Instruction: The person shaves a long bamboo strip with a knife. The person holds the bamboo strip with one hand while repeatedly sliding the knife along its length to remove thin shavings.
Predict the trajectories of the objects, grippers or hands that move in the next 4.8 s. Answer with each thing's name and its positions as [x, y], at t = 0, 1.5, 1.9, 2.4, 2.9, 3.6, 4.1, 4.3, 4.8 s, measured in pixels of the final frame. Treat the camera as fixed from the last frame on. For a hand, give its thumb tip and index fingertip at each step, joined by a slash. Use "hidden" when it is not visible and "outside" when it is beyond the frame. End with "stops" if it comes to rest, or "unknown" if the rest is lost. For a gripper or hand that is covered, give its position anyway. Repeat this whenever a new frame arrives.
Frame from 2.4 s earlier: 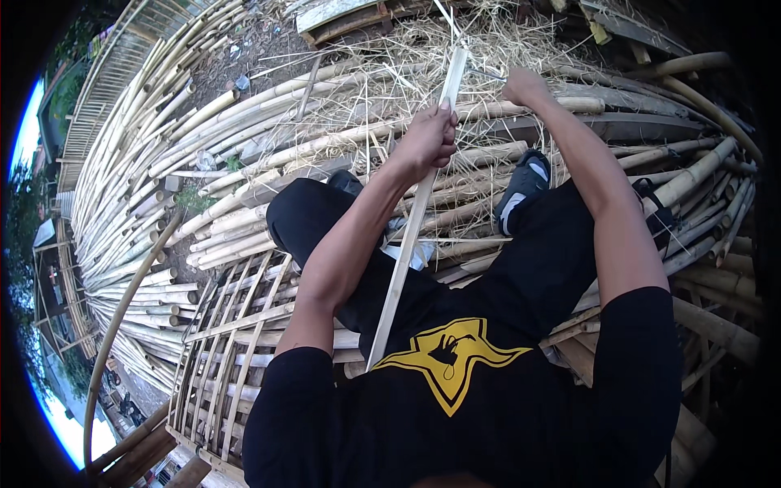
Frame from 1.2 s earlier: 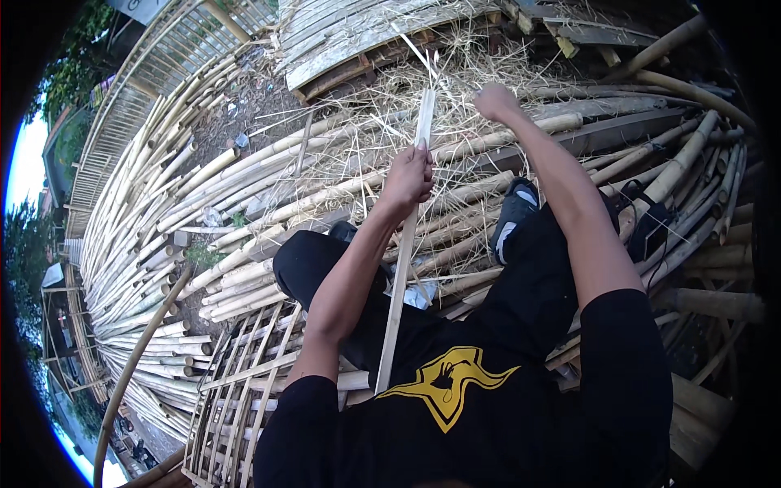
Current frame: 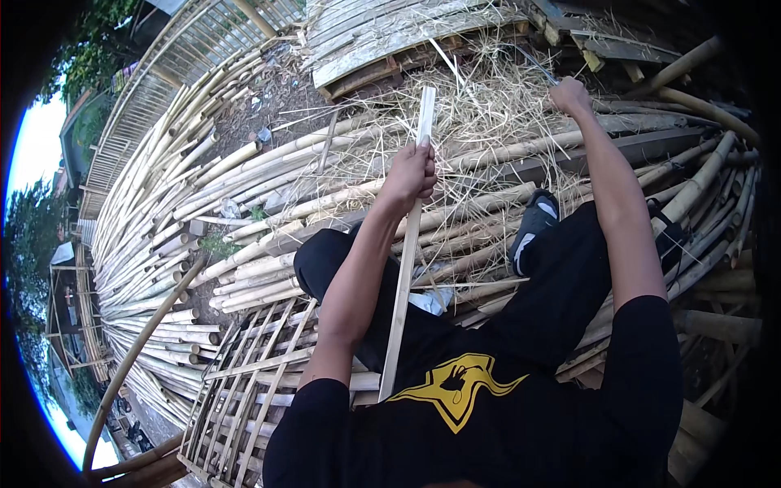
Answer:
long flat bamboo strip: [410, 240] [414, 239] [414, 242] [412, 236] [408, 248] [404, 255] [411, 248] stops
knife with dark handle: [547, 76] [455, 107] [447, 128] [513, 66] [461, 111] [541, 84] [443, 120] [442, 122] [461, 69]
left hand: [425, 140]/[431, 155] [431, 136]/[436, 149] [439, 138]/[442, 153] [430, 134]/[433, 147] [435, 142]/[438, 156] [431, 153]/[436, 166] [426, 138]/[440, 159] [425, 139]/[439, 162] [428, 139]/[443, 166]
right hand: [549, 88]/[556, 90] [473, 118]/[485, 119] [469, 127]/[476, 123] [518, 84]/[527, 86] [479, 119]/[487, 116] [541, 89]/[548, 89] [467, 127]/[475, 125] [467, 131]/[475, 127] [442, 83]/[453, 96]

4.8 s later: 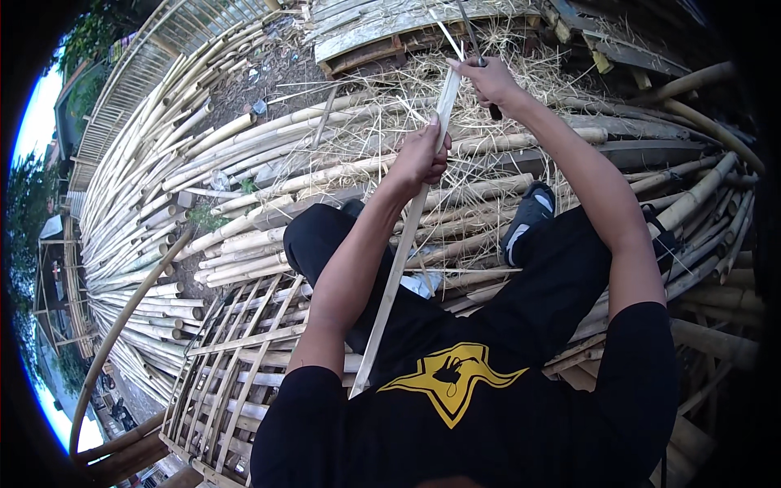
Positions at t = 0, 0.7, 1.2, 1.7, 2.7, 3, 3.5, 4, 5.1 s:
long flat bamboo strip: [410, 227] [414, 228] [414, 224] [413, 227] [413, 228] [409, 233] [413, 235] [410, 223] [391, 239]
knife with dark handle: [476, 51] [478, 51] [472, 69] [455, 108] [483, 74] [453, 111] [482, 94] [507, 67] [568, 86]
left hand: [435, 117]/[447, 147] [442, 115]/[452, 145] [440, 113]/[449, 144] [442, 117]/[449, 144] [442, 120]/[447, 145] [443, 125]/[446, 151] [451, 129]/[456, 158] [440, 111]/[444, 137] [440, 133]/[440, 148]
right hand: [455, 63]/[465, 78] [453, 66]/[463, 79] [471, 79]/[492, 93] [479, 119]/[488, 117] [502, 90]/[511, 93] [479, 125]/[486, 121] [504, 100]/[510, 98] [518, 82]/[525, 84] [564, 91]/[571, 95]

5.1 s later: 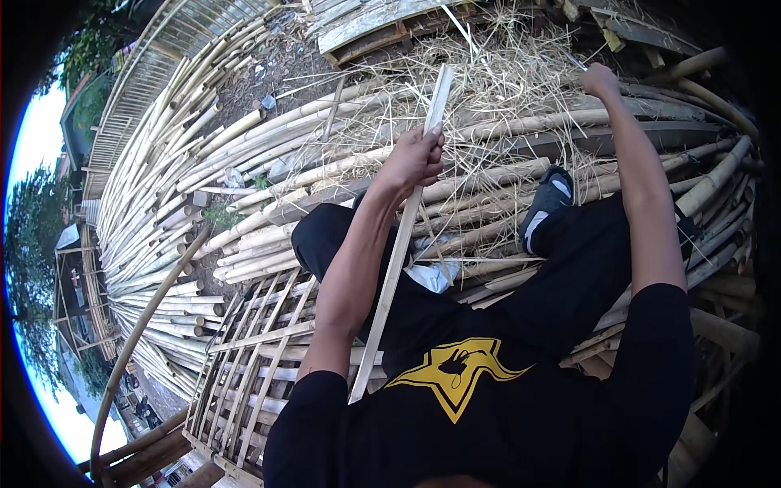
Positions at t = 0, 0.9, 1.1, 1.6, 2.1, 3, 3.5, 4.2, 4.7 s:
long flat bamboo strip: [404, 232] [429, 207] [443, 205] [433, 233] [442, 199] [441, 217] [435, 229] [428, 223] [427, 231]
knife with dark handle: [580, 66] [496, 68] [521, 59] [544, 73] [493, 82] [468, 141] [489, 109] [458, 140] [451, 157]
left hand: [449, 121]/[450, 137] [412, 114]/[453, 134] [424, 180]/[462, 211] [453, 179]/[462, 202] [456, 148]/[468, 163] [459, 152]/[462, 167] [458, 166]/[459, 183] [445, 158]/[451, 173] [445, 163]/[449, 180]
right hand: [576, 71]/[584, 75] [457, 32]/[473, 45] [494, 7]/[502, 18] [501, 15]/[512, 30] [462, 91]/[476, 106] [486, 155]/[496, 152] [513, 114]/[518, 113] [467, 147]/[484, 146] [466, 155]/[481, 153]

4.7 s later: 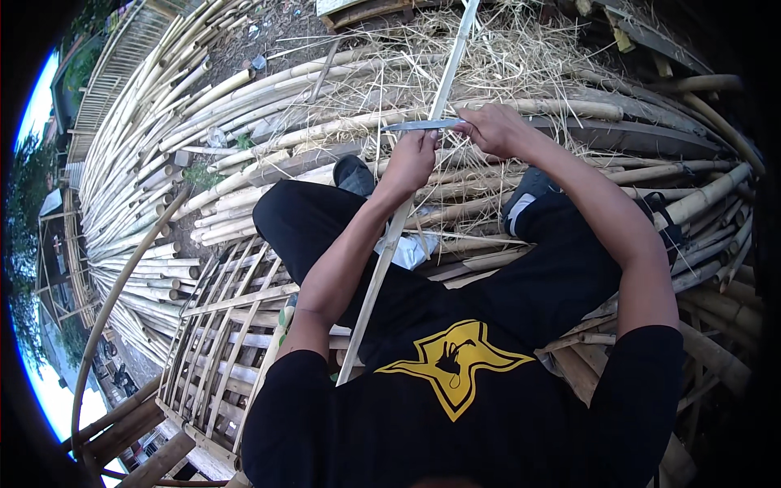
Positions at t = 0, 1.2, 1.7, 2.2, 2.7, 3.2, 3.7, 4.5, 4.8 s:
long flat bamboo strip: [408, 198] [407, 182] [410, 181] [410, 181] [402, 184] [410, 178] [405, 181] [408, 195] [420, 176]
knife with dark handle: [439, 123] [439, 125] [500, 53] [442, 125] [616, 34] [466, 105] [484, 63] hidden hidden
left hand: [433, 129]/[435, 147] [430, 137]/[426, 146] [440, 141]/[433, 152] [431, 150]/[425, 161] [421, 157]/[416, 167] [431, 160]/[423, 170] [425, 153]/[418, 164] [423, 181]/[416, 192] [429, 166]/[423, 178]
right hand: [456, 123]/[472, 123] [456, 129]/[474, 135] [512, 65]/[530, 74] [466, 131]/[480, 126] [625, 52]/[628, 62] [488, 124]/[502, 120] [494, 76]/[504, 109] [534, 81]/[544, 81] [689, 40]/[693, 46]

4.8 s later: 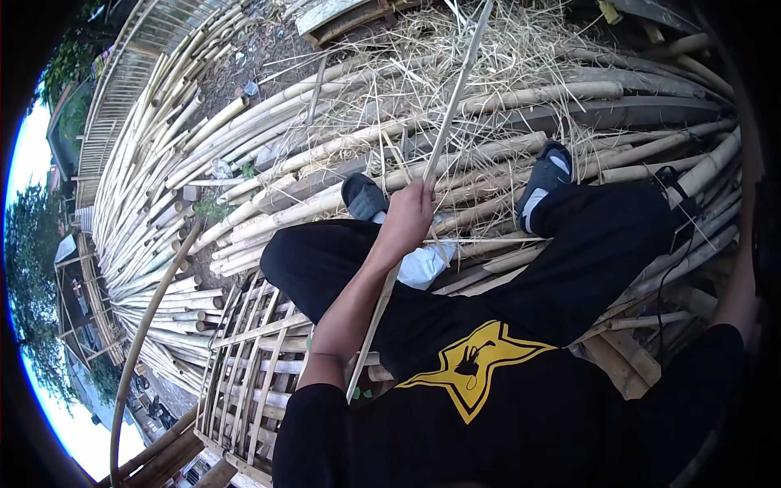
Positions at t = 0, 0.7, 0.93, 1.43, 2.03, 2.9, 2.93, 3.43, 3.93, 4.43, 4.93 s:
long flat bamboo strip: [422, 195] [438, 207] [434, 198] [443, 189] [424, 183] [413, 215] [412, 214] [405, 214] [414, 216] [416, 211] [422, 219]
knife with dark handle: hidden [536, 22] [543, 22] [515, 44] [528, 10] [452, 93] [447, 99] [508, 41] [476, 82] [455, 85] [485, 80]
left hand: [430, 185]/[426, 196] [444, 197]/[437, 209] [440, 197]/[436, 206] [442, 206]/[439, 215] [431, 172]/[439, 191] [425, 163]/[427, 182] [424, 163]/[427, 182] [417, 172]/[419, 191] [428, 168]/[427, 192] [431, 164]/[432, 187] [434, 174]/[434, 195]
right hand: outside/[672, 4] [547, 25]/[557, 26] [550, 31]/[559, 41] [554, 45]/[560, 46] [541, 25]/[555, 49] [474, 102]/[491, 110] [468, 108]/[484, 114] [515, 54]/[527, 71] [490, 83]/[506, 92] [477, 93]/[498, 105] [498, 91]/[516, 96]

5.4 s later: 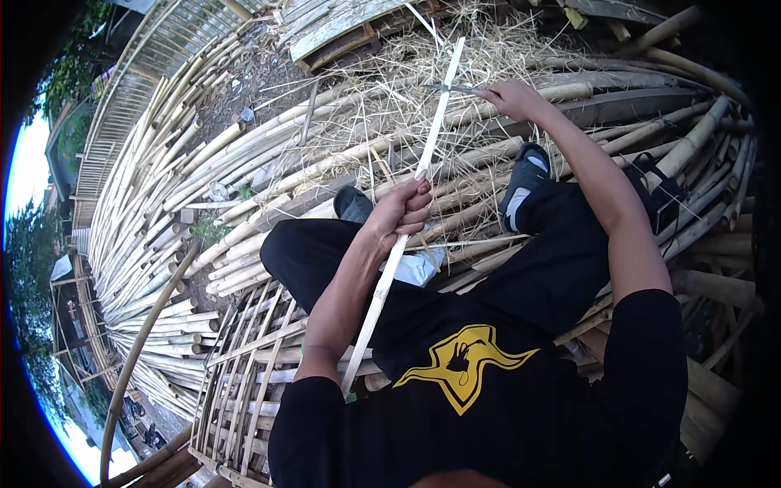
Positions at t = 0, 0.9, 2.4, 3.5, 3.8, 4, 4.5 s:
long flat bamboo strip: [409, 216] [416, 215] [417, 212] [425, 225] [428, 221] [426, 222] [424, 229]
knife with dark handle: [469, 90] [547, 34] [447, 110] [435, 128] [443, 136] [436, 140] [441, 143]
left hand: [421, 179]/[420, 194] [424, 183]/[425, 199] [444, 175]/[428, 180] [432, 152]/[442, 164] [437, 151]/[442, 163] [435, 152]/[441, 165] [440, 160]/[443, 173]
right hand: [479, 96]/[500, 103] [552, 44]/[561, 57] [432, 118]/[441, 134] [447, 146]/[468, 142] [454, 154]/[472, 149] [455, 154]/[469, 148] [458, 147]/[463, 140]

